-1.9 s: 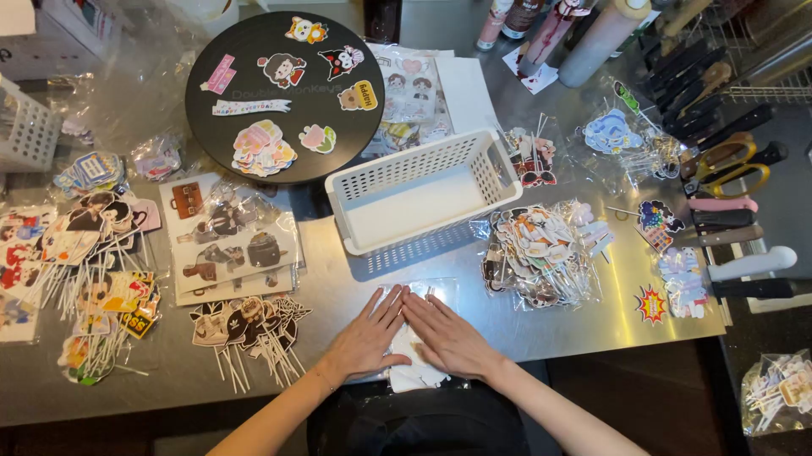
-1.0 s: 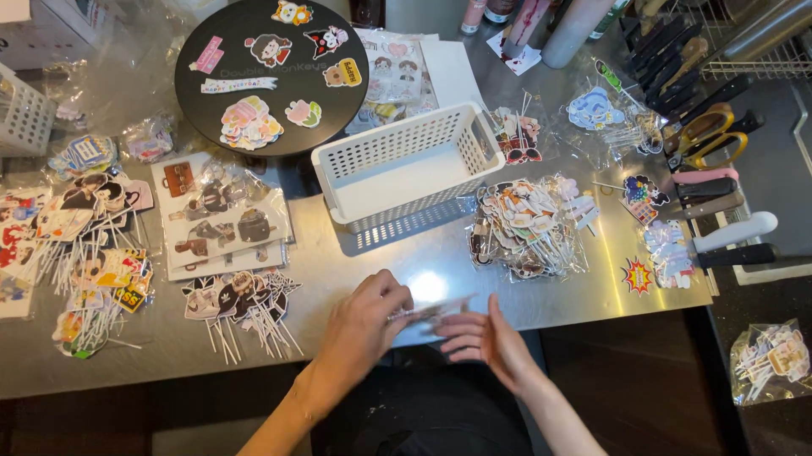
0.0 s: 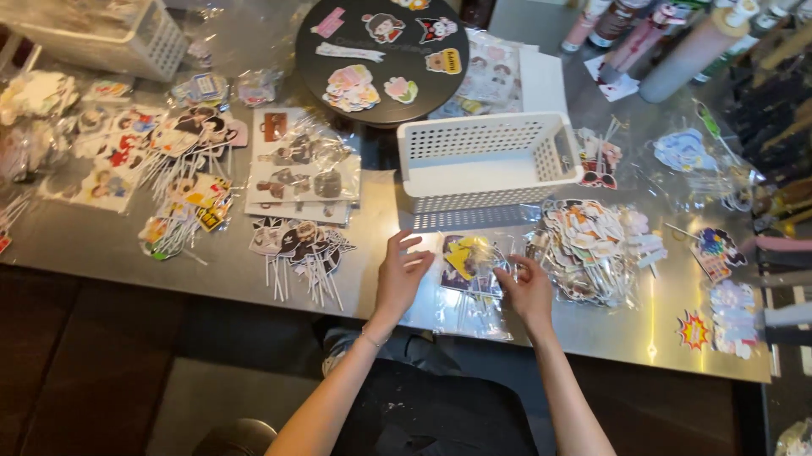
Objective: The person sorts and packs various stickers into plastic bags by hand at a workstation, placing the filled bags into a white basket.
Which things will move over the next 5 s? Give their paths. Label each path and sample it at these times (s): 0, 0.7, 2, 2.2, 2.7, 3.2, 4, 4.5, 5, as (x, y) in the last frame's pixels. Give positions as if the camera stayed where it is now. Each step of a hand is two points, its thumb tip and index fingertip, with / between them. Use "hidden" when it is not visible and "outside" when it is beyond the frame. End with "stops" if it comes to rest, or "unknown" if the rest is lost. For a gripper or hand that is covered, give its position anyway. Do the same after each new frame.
bunch of black and white Adidas toppers: (299, 251) (294, 250) (221, 255) (210, 197) (175, 126) (251, 104) (240, 82) (293, 85) (418, 140)
clear plastic bag: hidden hidden hidden hidden hidden outside outside outside (340, 73)
left hand: (433, 257)/(407, 231) (288, 269)/(277, 247) (244, 264)/(255, 258) (222, 188)/(233, 188) (174, 125)/(173, 138) (169, 21)/(217, 44) outside (169, 13)/(180, 6) (277, 66)/(320, 111)
right hand: (493, 274)/(508, 260) (298, 255)/(318, 235) (242, 247)/(241, 217) (246, 195)/(229, 171) (207, 129)/(214, 130) (256, 105)/(262, 105) (255, 75)/(251, 62) (301, 82)/(305, 70) (424, 144)/(426, 128)

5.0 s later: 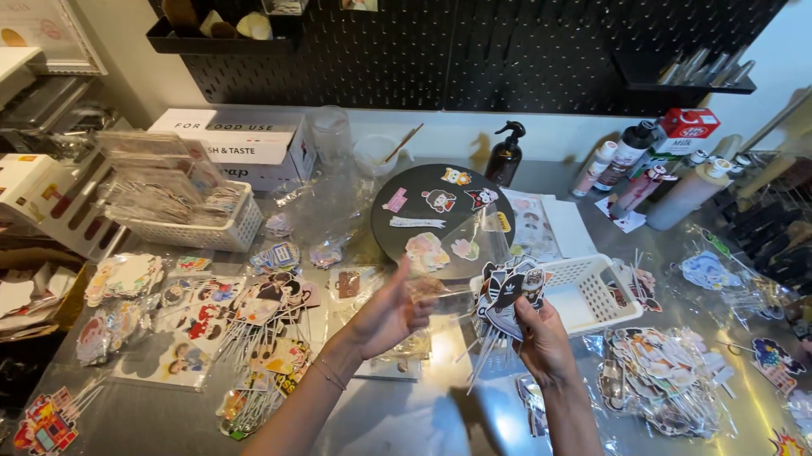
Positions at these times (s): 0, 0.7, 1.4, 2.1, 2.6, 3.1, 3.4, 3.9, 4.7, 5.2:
bunch of black and white Adidas toppers: (510, 298) (516, 343) (509, 362) (495, 365) (529, 346) (528, 350) (458, 354) (452, 349) (458, 300) (449, 334)
clear plastic bag: (459, 260) (460, 284) (427, 282) (438, 271) (465, 242) (450, 241) (458, 247) (451, 259) (383, 271) (393, 317)
left hand: (407, 260)/(439, 289) (421, 294)/(424, 296) (455, 365)/(463, 350) (433, 378)/(420, 319) (446, 323)/(435, 298) (420, 294)/(411, 303) (417, 306)/(425, 321) (408, 313)/(421, 319) (440, 344)/(450, 319) (422, 351)/(439, 339)
right hand: (519, 302)/(511, 284) (528, 344)/(509, 329) (521, 362)/(512, 347) (502, 366)/(493, 354) (530, 341)/(539, 350) (535, 362)/(534, 341) (473, 375)/(456, 354) (467, 376)/(450, 350) (464, 321)/(459, 293) (440, 357)/(432, 330)

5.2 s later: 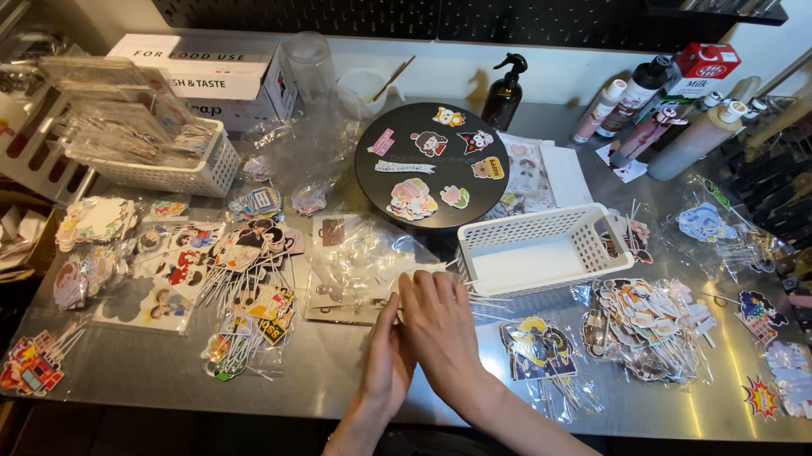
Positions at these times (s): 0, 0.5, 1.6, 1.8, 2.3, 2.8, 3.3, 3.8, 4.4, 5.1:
bunch of black and white Adidas toppers: (425, 281) (400, 352) (389, 341) (373, 350) (384, 380) (393, 367) (411, 386) (441, 347) (427, 342) (431, 333)
clear plastic bag: (368, 263) (400, 342) (387, 339) (371, 349) (384, 378) (393, 367) (411, 386) (441, 350) (426, 347) (440, 350)
single sneaker sticker: hidden hidden hidden hidden hidden hidden hidden (461, 344) (444, 334) (489, 386)
left hand: (396, 298)/(416, 286) (380, 345)/(410, 355) (371, 323)/(368, 355) (350, 319)/(352, 347) (368, 397)/(365, 372) (362, 396)/(349, 370) (371, 406)/(376, 390) (432, 408)/(441, 395) (431, 367)/(429, 327) (451, 363)/(439, 368)
right hand: (414, 304)/(406, 277) (447, 337)/(423, 300) (440, 353)/(420, 346) (385, 357)/(390, 346) (411, 431)/(395, 401) (429, 373)/(425, 361) (452, 360)/(445, 359) (465, 296)/(461, 305) (454, 304)/(452, 317) (488, 347)/(508, 313)

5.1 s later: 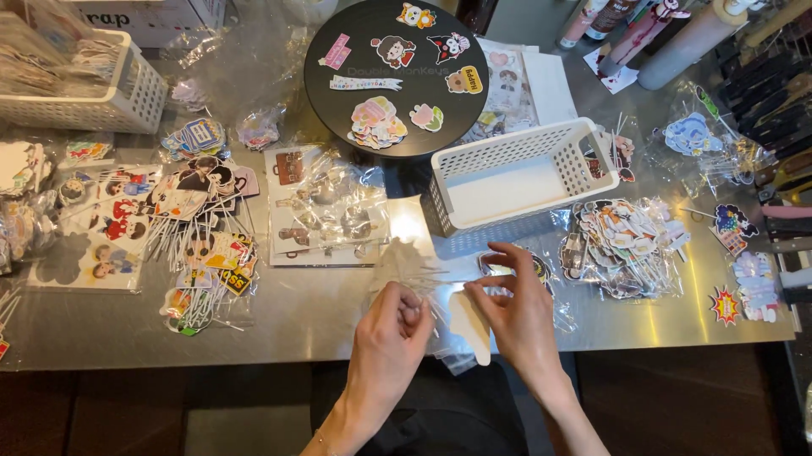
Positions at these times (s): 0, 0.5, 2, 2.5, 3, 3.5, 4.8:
bunch of black and white Adidas toppers: (406, 276) (432, 306) (411, 259) (435, 288) (415, 322) (415, 307) (409, 342)
clear plastic bag: (416, 294) (435, 308) (428, 284) (445, 289) (418, 319) (415, 307) (412, 348)
single sneaker sticker: (469, 326) (474, 307) (580, 278) hidden hidden hidden hidden
left hand: (429, 306)/(416, 313) (423, 312)/(420, 335) (416, 282)/(411, 289) (433, 288)/(422, 294) (413, 298)/(399, 302) (417, 290)/(415, 285) (384, 386)/(408, 370)
right hand: (468, 286)/(488, 249) (460, 327)/(484, 275) (588, 294)/(566, 311) (470, 323)/(438, 302) (472, 310)/(464, 296) (444, 310)/(437, 281) (466, 387)/(437, 376)

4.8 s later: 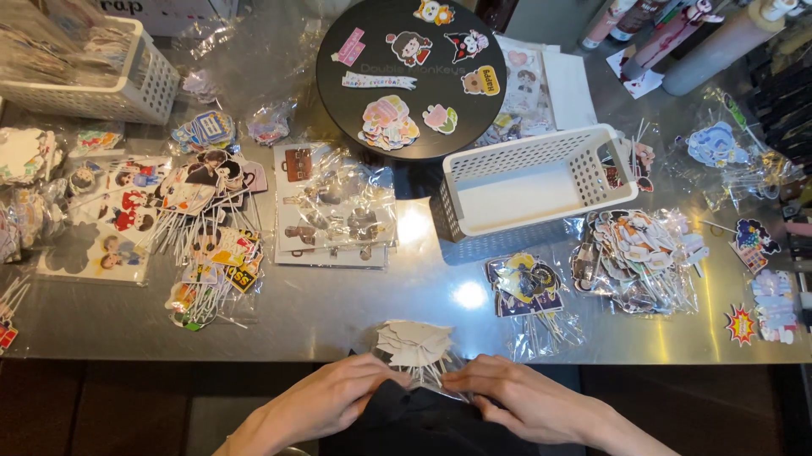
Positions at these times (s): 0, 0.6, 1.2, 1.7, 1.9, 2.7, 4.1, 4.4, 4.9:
bunch of black and white Adidas toppers: (414, 350) (381, 264) (424, 318) stops
clear plastic bag: (416, 357) (380, 268) (426, 309) stops
stack of bagged briefcase sticker sheets: (334, 206) (334, 206) (333, 204) (329, 213) (307, 231) (626, 246) (497, 167) (500, 161) (516, 154)
white perforated basket: (538, 180) (538, 180) (538, 180) (538, 180) (538, 180) (537, 172) (516, 196) (522, 190) (562, 188)
left hand: (386, 396)/(412, 381) (413, 280)/(398, 210) (298, 182)/(265, 169) (305, 207)/(300, 204) (266, 238)/(280, 235) (432, 241)/(431, 204) (442, 169)/(436, 149) (450, 176)/(421, 138) (503, 184)/(509, 184)
right hand: (469, 402)/(440, 388) (421, 297)/(419, 283) (453, 286)/(465, 288) (326, 198)/(373, 186) (326, 207)/(365, 204) (646, 291)/(707, 249) (537, 191)/(557, 194) (540, 186)/(548, 183) (553, 191)/(577, 135)

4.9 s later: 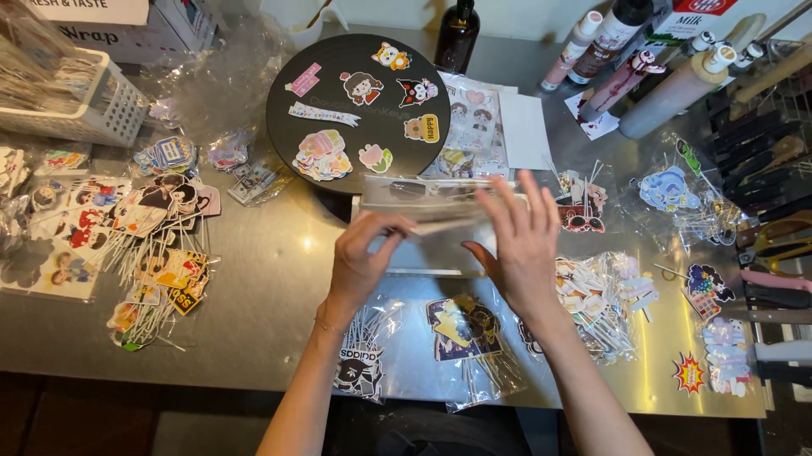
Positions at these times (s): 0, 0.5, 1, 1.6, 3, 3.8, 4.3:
bag of yellow and purple motorcycle toppers: (469, 342) (469, 342) (469, 342) (469, 342) (469, 342) (437, 244) (384, 235)
bunch of black and white Adidas toppers: (359, 360) (359, 360) (359, 360) (359, 360) (403, 213) (391, 209) (376, 214)
clear plastic bag: (362, 352) (362, 352) (362, 352) (362, 352) (402, 206) (392, 203) (375, 210)
stack of bagged briefcase sticker sheets: (425, 203) (451, 216) (444, 231) (445, 204) (428, 186) stops
single bagged sticker sheet: (444, 225) (664, 68) (448, 204) (449, 182) hidden hidden hidden
left hand: (410, 233)/(410, 234) (390, 189)/(431, 156) (425, 242)/(424, 242) (402, 173)/(423, 155) (396, 243)/(403, 235) (388, 248)/(393, 234) (346, 272)/(372, 236)
right hand: (467, 239)/(478, 190) (727, 79)/(768, 52) (477, 180)/(470, 170) (460, 288)/(447, 301) (496, 271)/(509, 281) (488, 241)/(474, 239) (397, 237)/(398, 245)

